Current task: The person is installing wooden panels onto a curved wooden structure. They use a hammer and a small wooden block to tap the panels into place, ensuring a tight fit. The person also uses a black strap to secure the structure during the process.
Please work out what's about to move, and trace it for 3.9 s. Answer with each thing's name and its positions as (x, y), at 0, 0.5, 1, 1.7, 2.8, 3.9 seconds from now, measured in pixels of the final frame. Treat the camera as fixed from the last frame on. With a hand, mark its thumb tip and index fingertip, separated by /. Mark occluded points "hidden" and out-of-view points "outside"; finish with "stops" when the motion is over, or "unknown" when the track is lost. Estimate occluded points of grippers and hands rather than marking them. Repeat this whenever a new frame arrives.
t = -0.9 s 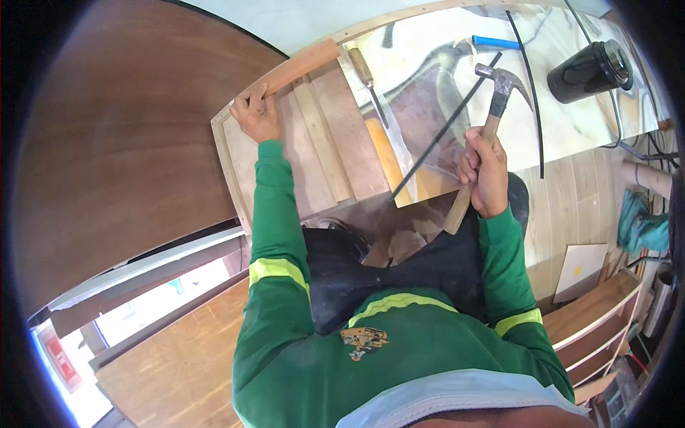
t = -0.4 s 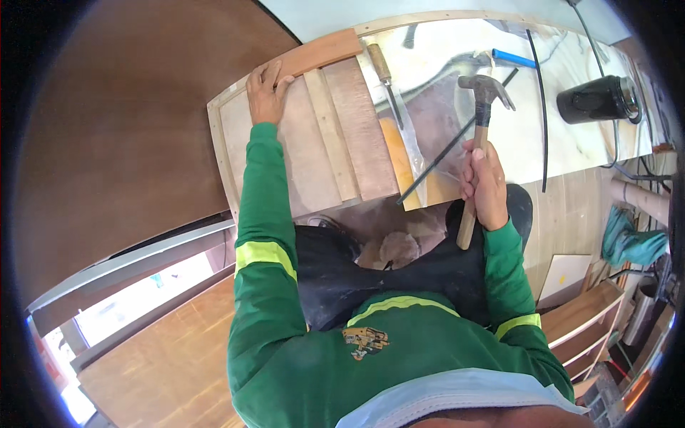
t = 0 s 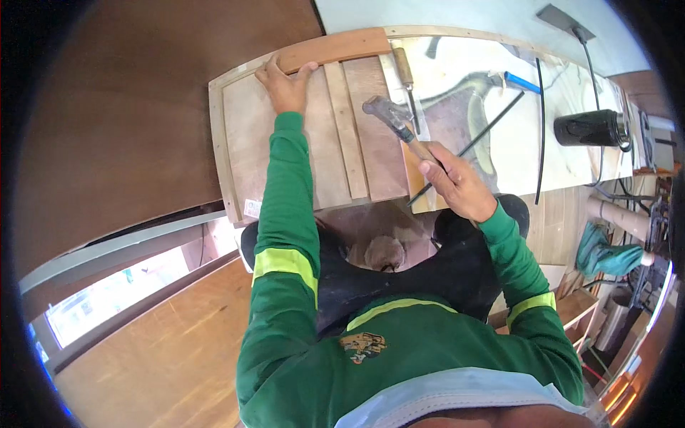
claw hammer with wooden handle: (415, 144) (425, 157) (420, 116) (385, 109) (401, 136) (376, 108)
left hand: (313, 63)/(285, 54) (320, 63)/(287, 62) (325, 61)/(285, 49) (294, 60)/(272, 56) (296, 60)/(259, 59) (315, 67)/(284, 50)
right hand: (425, 165)/(419, 151) (428, 173)/(417, 164) (437, 131)/(443, 119) (403, 118)/(412, 106) (412, 152)/(413, 134) (388, 101)/(393, 85)

